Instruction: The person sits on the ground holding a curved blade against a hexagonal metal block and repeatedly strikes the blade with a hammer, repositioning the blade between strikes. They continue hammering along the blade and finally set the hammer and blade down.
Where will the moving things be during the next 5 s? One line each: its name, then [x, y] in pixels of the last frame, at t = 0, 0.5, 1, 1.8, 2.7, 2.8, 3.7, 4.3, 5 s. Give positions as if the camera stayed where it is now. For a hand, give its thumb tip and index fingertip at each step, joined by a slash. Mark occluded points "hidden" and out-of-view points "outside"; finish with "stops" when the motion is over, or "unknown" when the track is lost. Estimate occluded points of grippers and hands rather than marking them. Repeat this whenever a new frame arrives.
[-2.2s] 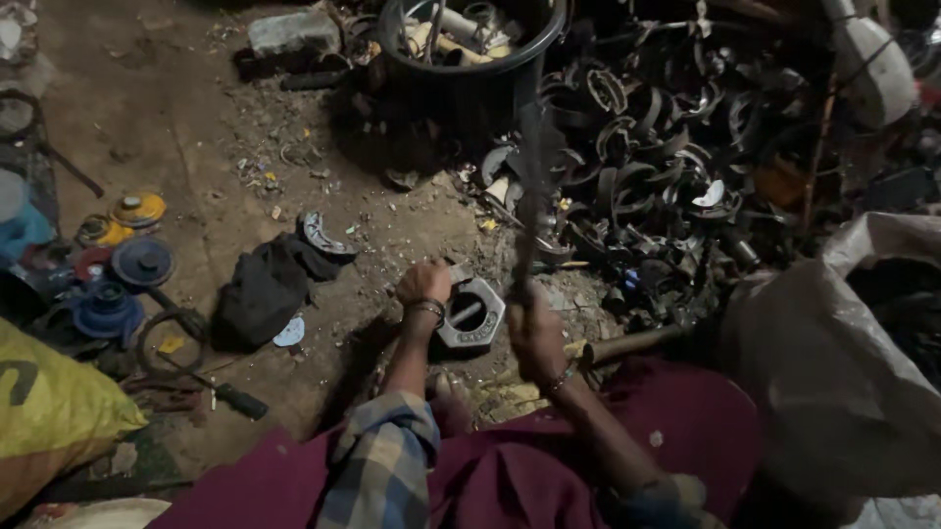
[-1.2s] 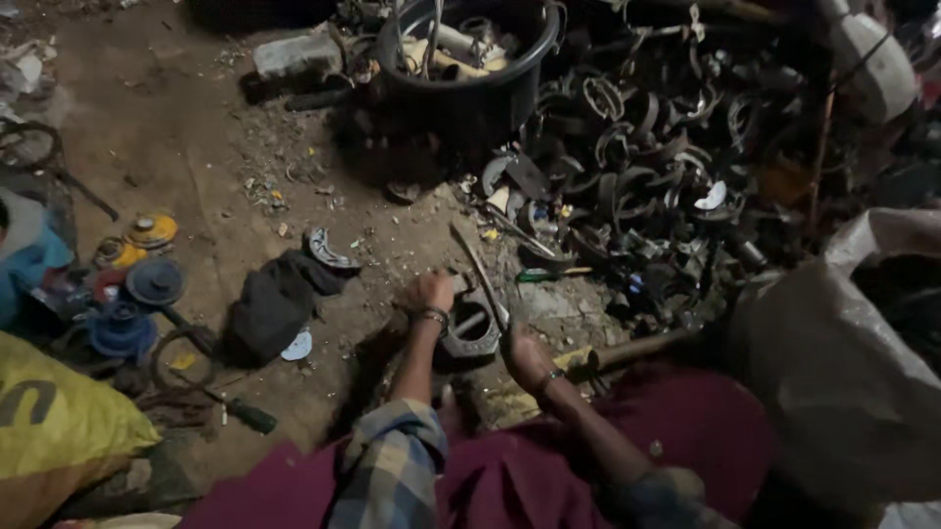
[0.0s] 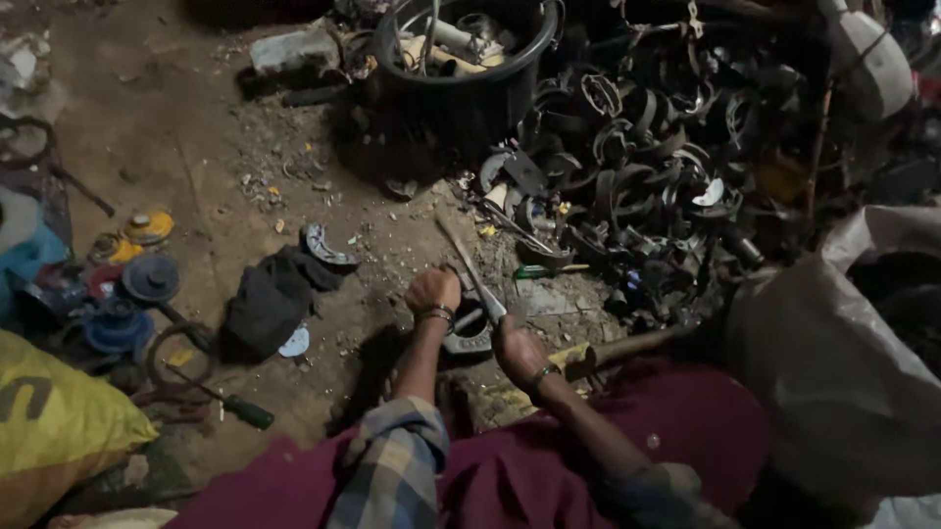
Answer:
curved machete-like metal blade: [478, 284] [477, 286] [568, 250] [503, 283] [719, 226] [583, 231] [485, 280] [491, 300] [497, 285]
right hand: [496, 330]/[507, 325] [506, 320]/[514, 322] [521, 307]/[523, 297] [502, 328]/[516, 313] [530, 291]/[533, 285] [526, 292]/[530, 290] [488, 331]/[504, 326] [490, 333]/[502, 324] [498, 330]/[508, 331]

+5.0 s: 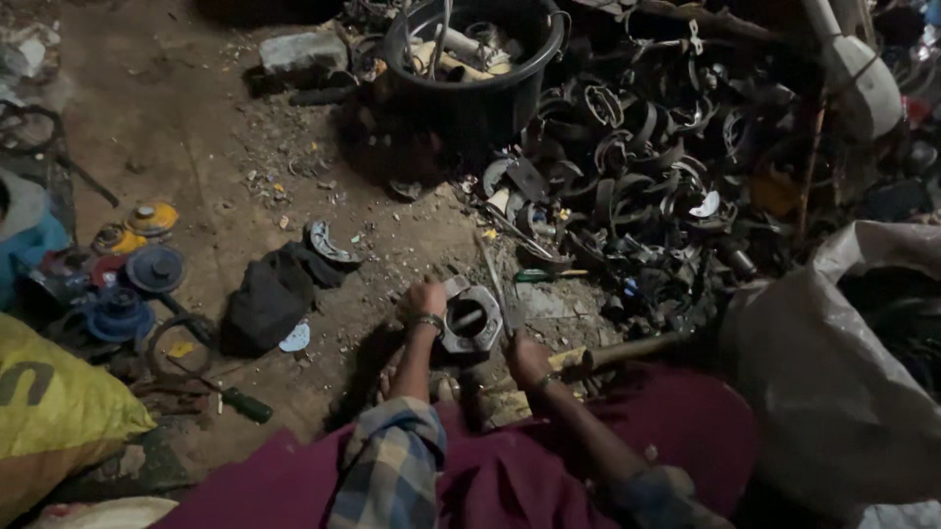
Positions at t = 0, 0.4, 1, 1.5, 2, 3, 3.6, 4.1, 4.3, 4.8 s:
curved machete-like metal blade: [496, 288] [511, 271] [499, 276] [491, 284] [495, 273] [518, 249] [509, 261] [482, 298] [482, 297] [613, 245]
curved metal brake shoe: [453, 285] [474, 293] [468, 295] [473, 293] [472, 291] [471, 295] [451, 300] [448, 298] [446, 297] [462, 287]
left hand: [432, 261]/[432, 285] [480, 282]/[462, 307] [476, 334]/[473, 318] [478, 333]/[475, 321] [479, 329]/[476, 317] [472, 330]/[467, 326] [460, 312]/[450, 299] [454, 304]/[447, 286] stops
right hand: [495, 333]/[505, 334] [504, 319]/[516, 334] [496, 321]/[505, 321] [503, 326]/[511, 319] [500, 320]/[517, 302] [506, 310]/[518, 306] [501, 316]/[516, 312] [495, 339]/[507, 335] [493, 347]/[501, 338] [521, 303]/[527, 288]

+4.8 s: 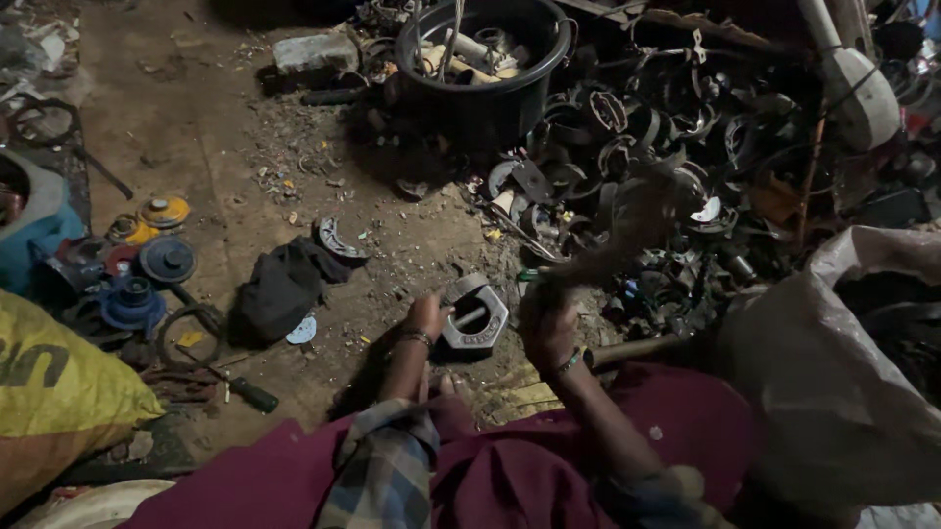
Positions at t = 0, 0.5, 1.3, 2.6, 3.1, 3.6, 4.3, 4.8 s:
curved machete-like metal blade: [615, 247] [567, 201] [538, 231] [485, 293] [552, 213] [611, 189] [514, 265] [654, 202]
left hand: [460, 307]/[449, 284] [465, 302]/[460, 291] [463, 304]/[457, 282] [459, 308]/[449, 290] [459, 312]/[453, 291] [461, 312]/[453, 301] [463, 312]/[462, 288] [458, 315]/[444, 304]
right hand: [523, 302]/[529, 288] [534, 292]/[539, 282] [521, 298]/[531, 296] [505, 326]/[511, 315] [522, 290]/[528, 284] [532, 286]/[539, 283] [521, 301]/[529, 298] [535, 287]/[546, 280]

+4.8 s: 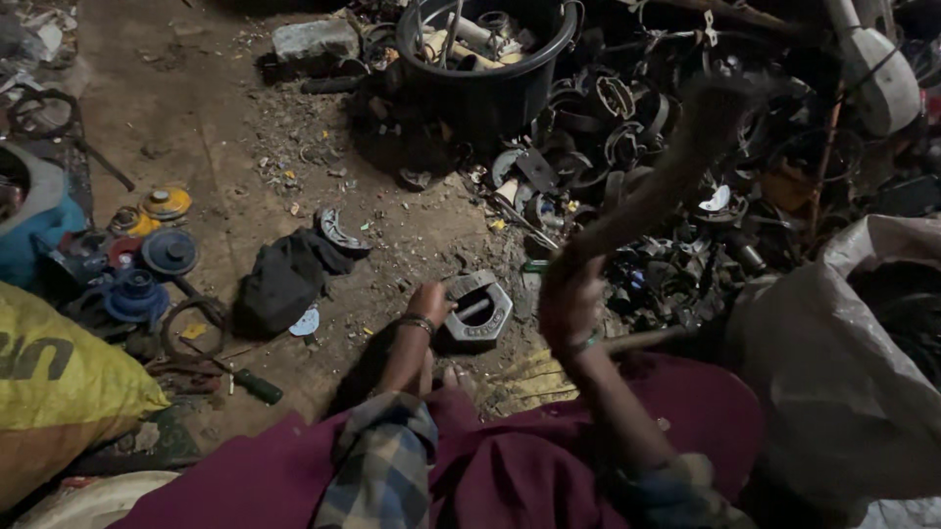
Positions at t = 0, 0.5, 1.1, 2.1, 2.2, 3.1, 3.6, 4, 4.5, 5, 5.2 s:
curved machete-like metal blade: [662, 191] [605, 167] [590, 173] [540, 222] [589, 181] [470, 252] [580, 231] [581, 182] [533, 249] [506, 262] [532, 245]
left hand: [462, 306]/[448, 295] [465, 303]/[461, 280] [464, 303]/[450, 292] [463, 298]/[451, 284] [465, 297]/[457, 278] [457, 289]/[458, 276] [457, 303]/[444, 295] [463, 299]/[454, 286] [457, 298]/[443, 290] [461, 300]/[448, 287] [460, 302]/[451, 281]
right hand: [540, 277]/[551, 271] [541, 270]/[555, 259] [539, 276]/[553, 264] [531, 287]/[545, 281] [541, 276]/[555, 270] [505, 296]/[512, 292] [527, 279]/[537, 272] [540, 273]/[555, 263] [526, 300]/[538, 294] [520, 297]/[525, 304] [529, 301]/[539, 304]

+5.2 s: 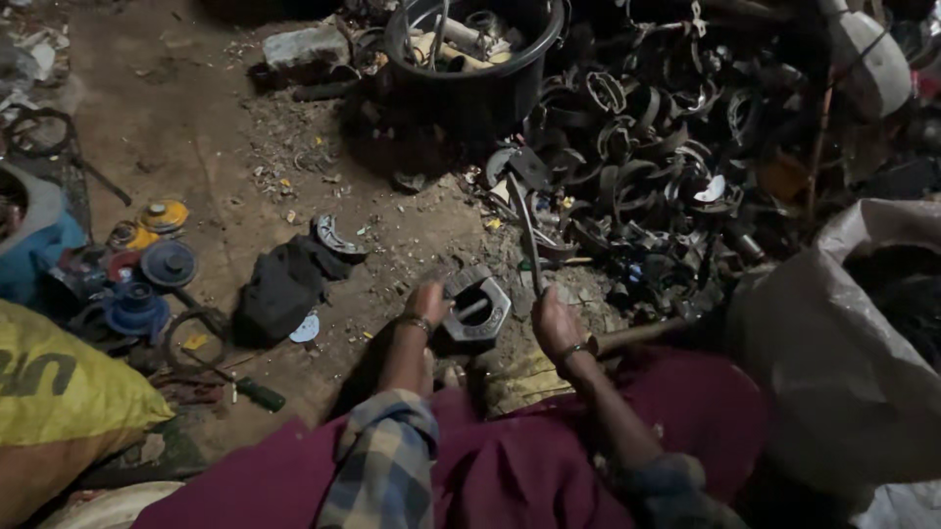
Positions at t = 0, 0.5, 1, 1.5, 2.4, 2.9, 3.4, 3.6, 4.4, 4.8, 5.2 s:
curved machete-like metal blade: [529, 242] [510, 269] [488, 281] [499, 234] [488, 282] [475, 267] [507, 263] [505, 277] [568, 203] [484, 271] [518, 251]
left hand: [460, 302]/[450, 282] [459, 287]/[452, 269] [423, 242]/[420, 279] [438, 248]/[430, 282] [438, 256]/[434, 283] [438, 256]/[432, 281] [444, 255]/[437, 281] [433, 253]/[430, 277] [438, 258]/[432, 284] [447, 255]/[441, 283] [461, 247]/[454, 279]
right hand: [529, 298]/[539, 301] [505, 321]/[510, 324] [492, 334]/[499, 339] [501, 315]/[513, 301] [496, 325]/[506, 312] [499, 322]/[505, 305] [507, 315]/[512, 302] [506, 322]/[510, 312] [520, 298]/[527, 282] [489, 324]/[502, 313] [507, 308]/[514, 311]

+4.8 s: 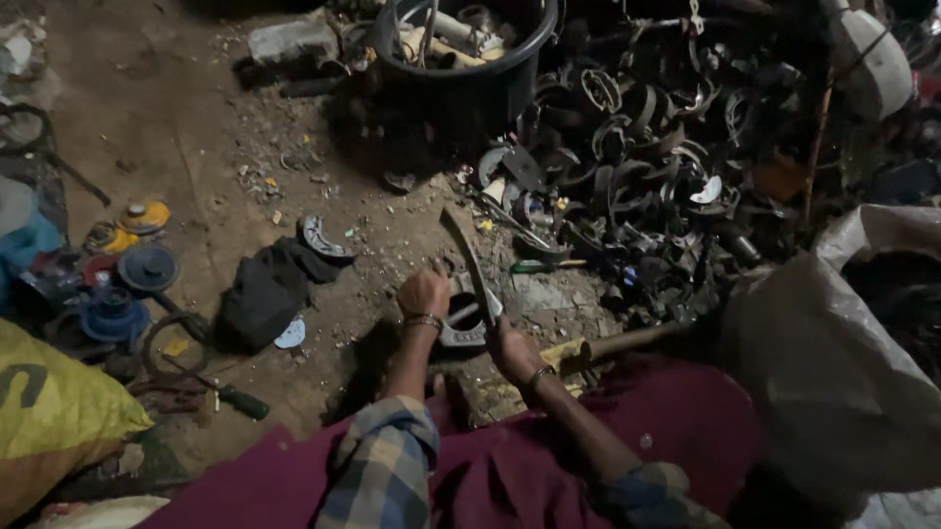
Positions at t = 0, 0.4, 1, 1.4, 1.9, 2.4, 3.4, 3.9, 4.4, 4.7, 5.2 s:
curved machete-like metal blade: [476, 273] [511, 254] [497, 264] [495, 268] [484, 271] [504, 271] [508, 291] [506, 310] stops
curved metal brake shoe: [447, 281] [459, 265] [468, 286] [471, 285] [468, 285] [467, 291] [473, 287] [482, 292] [489, 292] [492, 290] [496, 291]
left hand: [439, 257]/[433, 284] [453, 249]/[446, 280] [480, 324]/[470, 312] [491, 327]/[476, 318] [487, 321]/[471, 314] [474, 321]/[468, 305] [472, 290]/[473, 283] [477, 301]/[483, 290] [495, 295]/[490, 291] [501, 299]/[493, 290] [495, 287]/[493, 280]
right hand: [481, 327]/[495, 316] [499, 311]/[507, 314] [494, 318]/[508, 307] [505, 316]/[514, 308] [500, 314]/[509, 309] [498, 317]/[512, 317] [511, 305]/[516, 301] [514, 281]/[510, 280] [519, 281]/[518, 281] [513, 285]/[513, 283] [526, 277]/[521, 281]

